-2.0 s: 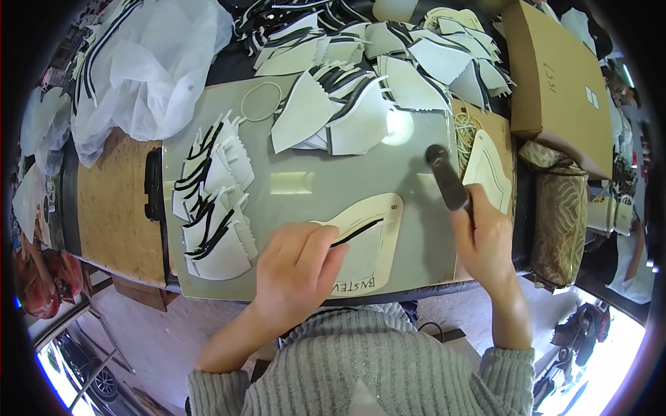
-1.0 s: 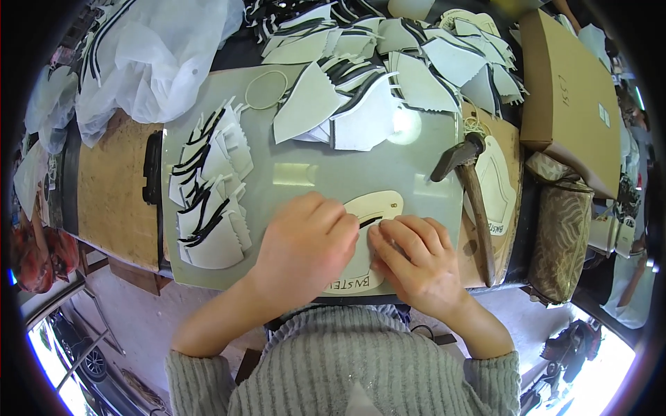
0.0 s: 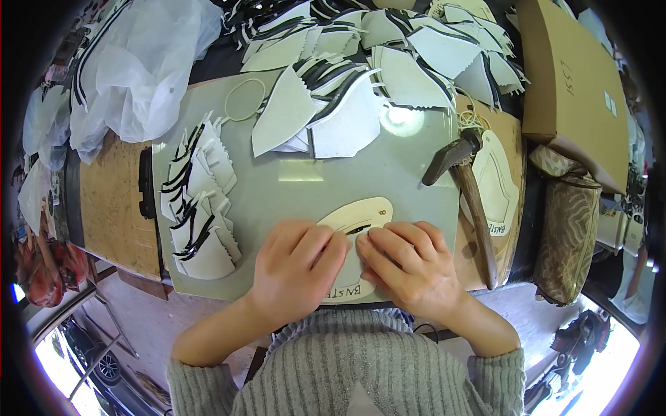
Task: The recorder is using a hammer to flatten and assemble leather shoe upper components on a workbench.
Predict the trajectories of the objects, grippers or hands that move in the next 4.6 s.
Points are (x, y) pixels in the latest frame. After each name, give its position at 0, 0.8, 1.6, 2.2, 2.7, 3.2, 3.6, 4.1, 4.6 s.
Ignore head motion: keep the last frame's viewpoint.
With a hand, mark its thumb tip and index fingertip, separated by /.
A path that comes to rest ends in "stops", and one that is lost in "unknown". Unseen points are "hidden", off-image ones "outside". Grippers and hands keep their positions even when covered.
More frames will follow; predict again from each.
wooden-handled hammer: (467, 187) (467, 187) (467, 187) (467, 187) (417, 250) (411, 254) (391, 253) (384, 252) (392, 184)
white leather piece with black trim: (352, 260) (358, 265) (358, 263) (356, 256) (354, 258) (354, 258) (349, 261) (343, 264) (348, 239)
left hand: (337, 251)/(337, 243) (333, 270)/(339, 246) (331, 269)/(346, 244) (333, 264)/(346, 242) (332, 261)/(347, 238) (331, 262)/(339, 243) (322, 265)/(325, 251) (325, 264)/(324, 251) (367, 254)/(339, 251)
right hand: (371, 269)/(364, 241) (376, 267)/(360, 240) (376, 269)/(365, 238) (471, 212)/(488, 168) (431, 263)/(442, 244) (412, 268)/(438, 265) (404, 271)/(429, 264) (402, 265)/(423, 257) (385, 224)/(409, 207)

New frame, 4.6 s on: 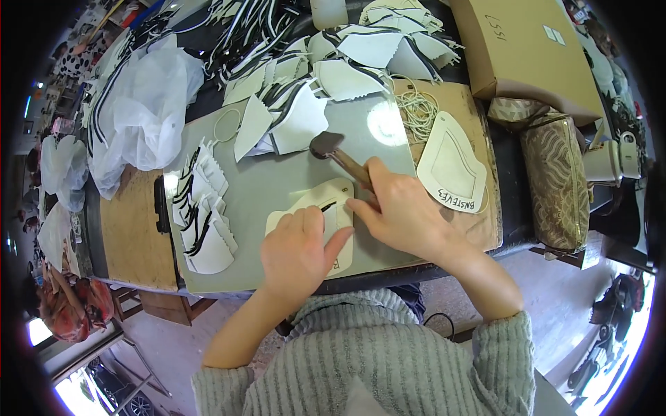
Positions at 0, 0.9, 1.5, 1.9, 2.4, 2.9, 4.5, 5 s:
wooden-handled hammer: (352, 166) (350, 166) (356, 168) (363, 169) (379, 158) (364, 190) (386, 184) (342, 204)
white leather piece with black trim: (328, 224) (272, 232) (228, 248) (209, 226) stops
white leather piece with black trim: (253, 127) (253, 127) (253, 127) (253, 127) (281, 152) (297, 219) (321, 229) (321, 231)
left hand: (347, 234)/(318, 233) (276, 229)/(277, 234) (241, 251)/(204, 225) (226, 212)/(184, 172) (253, 180)/(252, 150) (291, 227)/(287, 220) (311, 235)/(304, 228) (314, 236)/(305, 225)
right hand: (353, 202)/(372, 184) (350, 208)/(374, 183) (357, 204)/(379, 184) (359, 196)/(381, 182) (354, 176)/(362, 172) (343, 236)/(355, 203) (365, 216)/(379, 202) (341, 247)/(359, 216)

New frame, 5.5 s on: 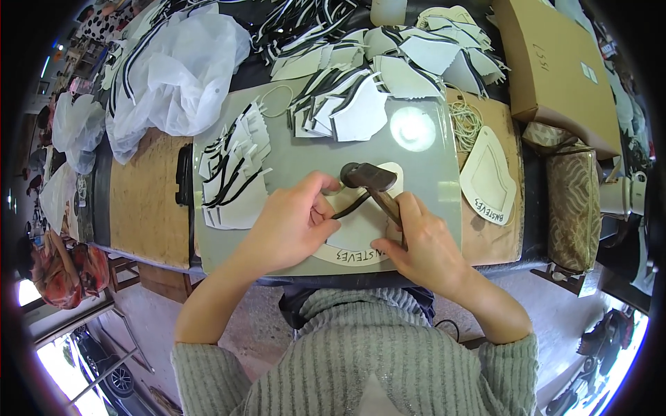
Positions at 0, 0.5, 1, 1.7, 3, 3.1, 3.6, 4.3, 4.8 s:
wooden-handled hammer: (385, 201) (382, 201) (434, 178) (436, 197) (436, 210) (431, 211) (428, 212) (422, 207) (416, 216)
white leather piece with black trim: (359, 222) (358, 225) (363, 219) (376, 225) stops
left hand: (334, 225)/(333, 191) (332, 231)/(330, 207) (355, 286)/(363, 249) (377, 269)/(379, 215) (376, 225)/(380, 205) (376, 229)/(379, 207) (373, 233)/(377, 210) (369, 229)/(372, 203) (368, 229)/(371, 202)
right hand: (379, 243)/(398, 212) (380, 243)/(398, 212) (427, 209)/(442, 203) (439, 218)/(455, 212) (437, 227)/(462, 221) (436, 226)/(460, 219) (434, 224)/(460, 218) (421, 220)/(429, 202) (421, 221)/(430, 209)

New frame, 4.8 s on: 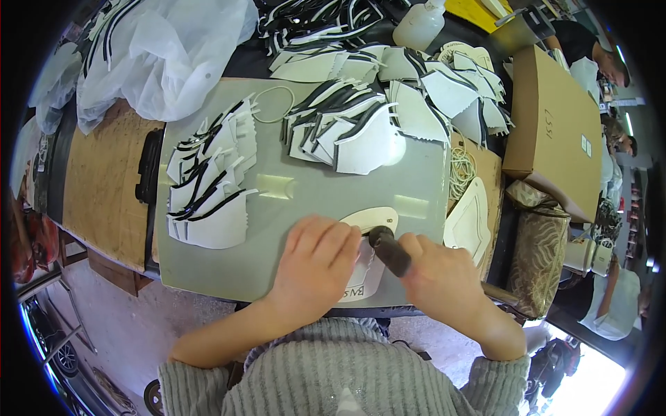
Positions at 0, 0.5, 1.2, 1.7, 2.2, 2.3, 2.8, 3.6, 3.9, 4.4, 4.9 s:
wooden-handled hammer: (395, 256) (394, 248) (406, 258) (406, 251) (396, 258) (394, 253) (395, 255) (382, 262) (378, 264) (373, 263) (370, 265)
white leather piece with black trim: (360, 263) (360, 263) (360, 263) (360, 263) (358, 264) (358, 264) (349, 266) (348, 270) (350, 273) (347, 273) (341, 274)
left hand: (346, 263)/(354, 236) (345, 266)/(351, 241) (339, 268)/(346, 246) (341, 267)/(344, 248) (334, 266)/(339, 253) (336, 265)/(339, 252) (327, 261)/(330, 245) (322, 266)/(330, 254) (323, 269)/(330, 260) (319, 269)/(325, 261) (317, 272)/(321, 263)
right hand: (399, 261)/(412, 252) (397, 260)/(408, 250) (390, 258)/(397, 250) (387, 259)/(394, 249) (384, 261)/(388, 249) (388, 262)/(388, 249) (386, 261)/(392, 252) (386, 272)/(393, 260) (387, 275)/(390, 257) (378, 270)/(388, 255) (375, 268)/(387, 256)

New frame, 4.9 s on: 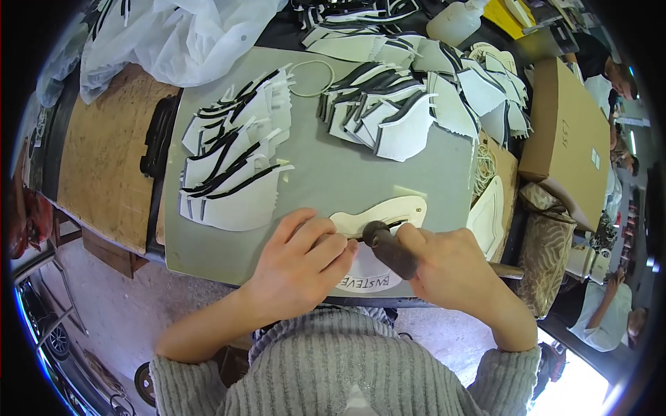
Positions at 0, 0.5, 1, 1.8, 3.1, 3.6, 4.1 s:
wooden-handled hammer: (396, 255) (391, 257) (390, 266) (393, 269) (431, 241) (441, 225) (435, 228)
white leather piece with black trim: (365, 262) (361, 264) (358, 264) (357, 263) (368, 254) (370, 248) (373, 235)
left hand: (341, 259)/(348, 250) (338, 263)/(343, 253) (336, 266)/(340, 247) (336, 263)/(325, 254) (326, 238)/(331, 227) (344, 242)/(333, 238) (387, 239)/(362, 243)
right hand: (401, 258)/(415, 246) (391, 259)/(407, 245) (390, 267)/(405, 252) (379, 264)/(395, 252) (415, 258)/(427, 241) (424, 222)/(421, 225) (425, 212)/(416, 222)

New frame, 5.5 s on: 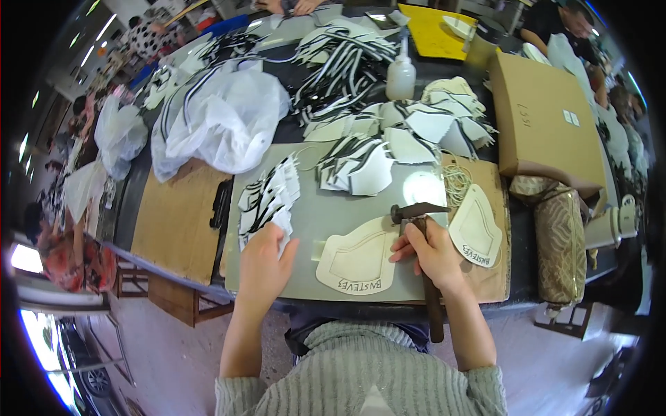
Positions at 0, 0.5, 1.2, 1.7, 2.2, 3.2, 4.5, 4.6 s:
wooden-handled hammer: (423, 239) (424, 238) (420, 236) (420, 237) (422, 236) (418, 248) (428, 254) (427, 253)
white leather piece with black trim: (371, 173) (371, 173) (382, 172) (340, 163) (366, 258) stops
left hand: (290, 233)/(280, 241) (373, 178)/(368, 162) (378, 162)/(379, 151) (337, 149)/(334, 146) (366, 267)/(371, 237) (366, 268)/(362, 243) (358, 285)/(364, 253) (361, 285)/(364, 252)
right hand: (411, 223)/(406, 232) (410, 222)/(406, 234) (408, 221)/(403, 231) (408, 220)/(404, 230) (407, 218)/(406, 230) (400, 239)/(399, 249) (410, 243)/(407, 247) (410, 241)/(407, 245)

